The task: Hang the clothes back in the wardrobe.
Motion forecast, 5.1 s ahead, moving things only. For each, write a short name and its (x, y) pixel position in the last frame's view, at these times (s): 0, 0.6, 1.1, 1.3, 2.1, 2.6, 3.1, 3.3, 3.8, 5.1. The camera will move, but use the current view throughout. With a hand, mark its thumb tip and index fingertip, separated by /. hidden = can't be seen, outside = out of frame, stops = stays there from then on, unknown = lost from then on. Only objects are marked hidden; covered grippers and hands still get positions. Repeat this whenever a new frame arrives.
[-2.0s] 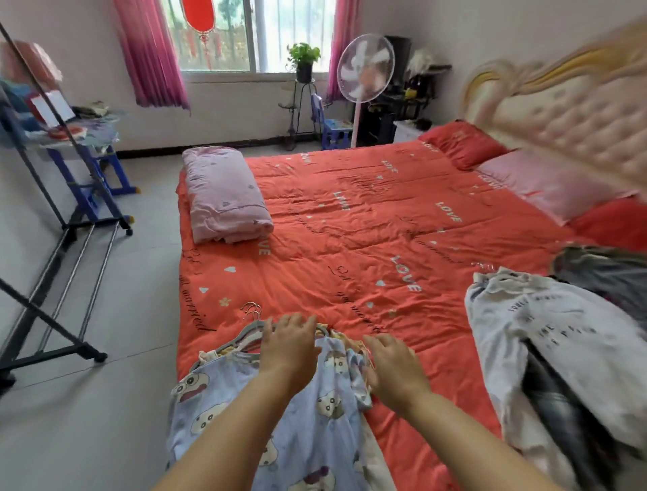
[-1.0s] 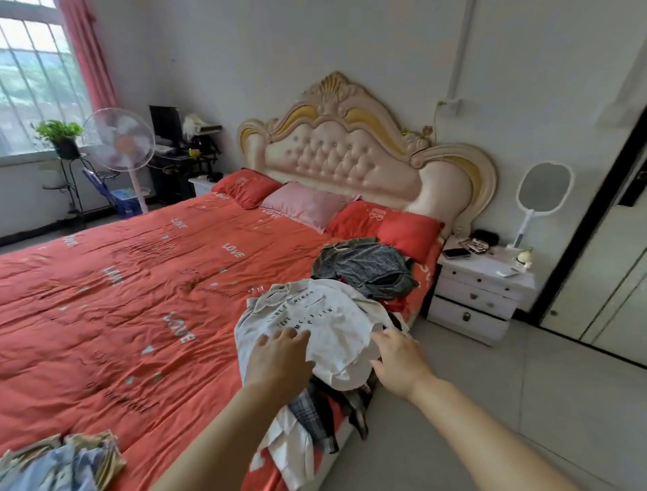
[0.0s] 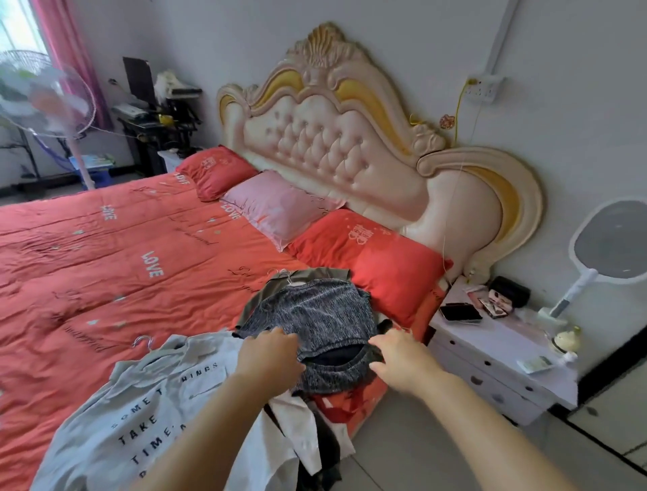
bundle of clothes on hangers with dark speckled top: (315, 329) (315, 329) (315, 329) (315, 329) (310, 314) (303, 295) (302, 301) (301, 300) (301, 281) (303, 299)
left hand: (304, 357)/(297, 339) (325, 279)/(314, 275) (302, 266)/(293, 267) (296, 266)/(288, 268) (292, 291)/(284, 288) (278, 278)/(269, 271) (288, 289)/(266, 277) (287, 288)/(266, 276) (285, 275)/(266, 259) (294, 304)/(274, 282)
right hand: (368, 357)/(370, 338) (359, 271)/(355, 261) (319, 255)/(313, 250) (311, 258)/(306, 256) (305, 298)/(299, 286) (282, 275)/(278, 268) (288, 287)/(281, 268) (288, 286)/(280, 268) (295, 273)/(282, 248) (284, 267)/(287, 273)

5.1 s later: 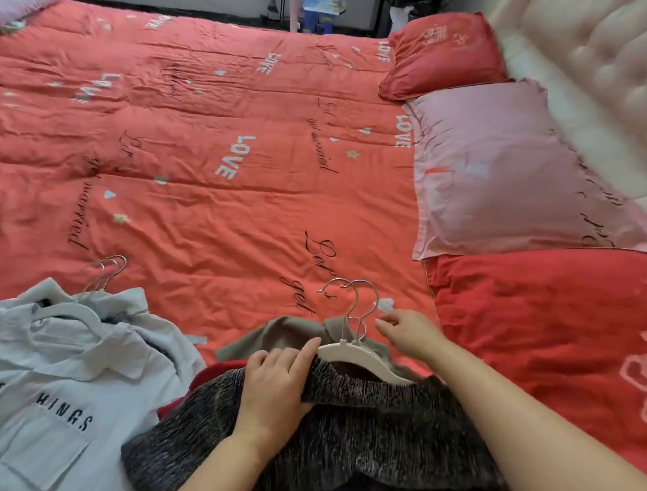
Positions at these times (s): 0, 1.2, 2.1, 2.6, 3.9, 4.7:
bundle of clothes on hangers with dark speckled top: (349, 440) outside hidden hidden hidden hidden
left hand: (316, 437)/(316, 347) (316, 473)/(327, 345) unknown
right hand: (376, 317)/(377, 329) (365, 296)/(353, 296) unknown

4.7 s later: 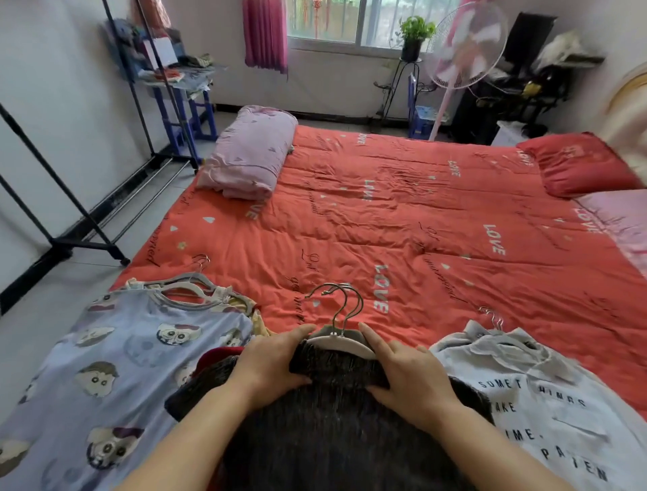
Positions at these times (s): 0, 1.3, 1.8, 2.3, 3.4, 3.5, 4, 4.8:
bundle of clothes on hangers with dark speckled top: (329, 435) (339, 415) (364, 351) (364, 351) (364, 351) (364, 351) (364, 351) hidden
blue cartoon-print nightshirt on hanger: (116, 385) (116, 385) (116, 385) (116, 385) (163, 369) (163, 369) (52, 327) hidden
left hand: (312, 369)/(317, 312) (331, 348)/(319, 319) (256, 365)/(251, 334) (142, 354)/(142, 324) (146, 330)/(143, 313) (147, 330)/(144, 314) (27, 256)/(36, 237) unknown
right hand: (361, 378)/(367, 314) (342, 345)/(352, 327) (314, 353)/(318, 330) (225, 345)/(229, 326) (199, 291)/(200, 290) (196, 286)/(197, 288) (55, 257)/(52, 240) unknown

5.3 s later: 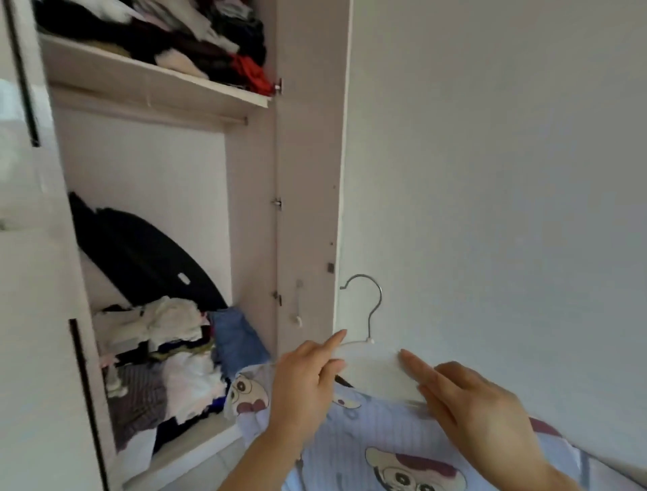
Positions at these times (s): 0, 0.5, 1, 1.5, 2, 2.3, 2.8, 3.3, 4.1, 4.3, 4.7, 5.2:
blue cartoon-print nightshirt on hanger: (379, 450) (261, 329) (246, 263) (231, 213) (235, 182) (245, 170) (244, 173) (246, 186) (246, 209) (246, 209) (246, 209) hidden
left hand: (345, 358)/(345, 324) (243, 260)/(247, 246) (232, 202)/(234, 194) (221, 170)/(222, 161) (222, 144)/(224, 137) (234, 142)/(233, 132) (236, 149)/(235, 140) (230, 168)/(227, 162) (236, 238)/(233, 234) (251, 250)/(251, 245) (308, 269)/(313, 259) (389, 346)/(412, 331)
right hand: (425, 372)/(405, 349) (285, 273)/(278, 253) (267, 219)/(260, 204) (243, 182)/(238, 171) (242, 148)/(238, 142) (250, 133)/(247, 129) (250, 144)/(248, 140) (249, 164)/(248, 159) (256, 237)/(256, 230) (275, 250)/(275, 241) (329, 275)/(334, 264) (416, 384)/(438, 373)

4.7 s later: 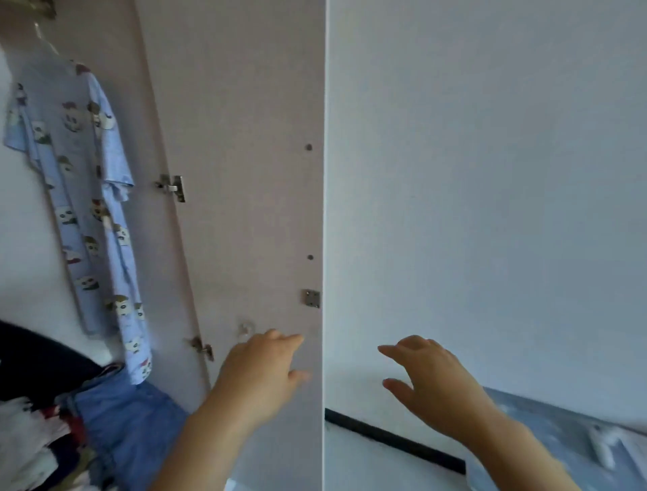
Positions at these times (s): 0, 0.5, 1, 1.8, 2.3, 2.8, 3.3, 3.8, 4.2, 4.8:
left hand: (315, 358)/(309, 322) outside unknown
right hand: (377, 364)/(369, 326) outside unknown

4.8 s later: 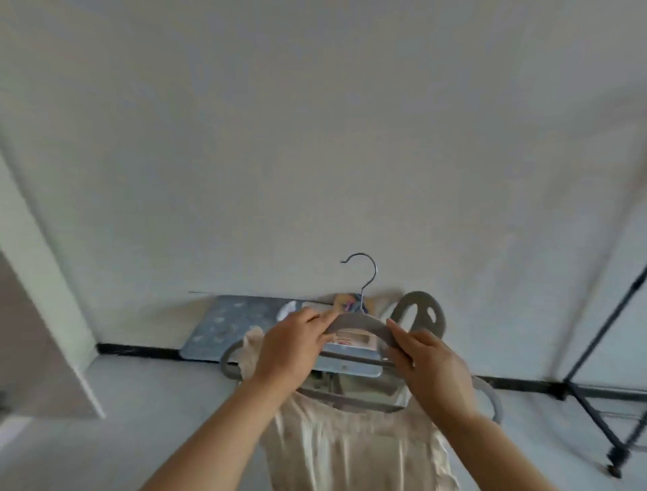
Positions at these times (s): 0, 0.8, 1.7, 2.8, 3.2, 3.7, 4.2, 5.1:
cream floral sleeveless dress on hanger: (354, 450) outside outside outside outside outside outside outside
left hand: (328, 337)/(335, 308) outside outside outside outside outside outside outside
right hand: (385, 344)/(382, 318) outside outside outside outside outside outside outside/(4, 316)

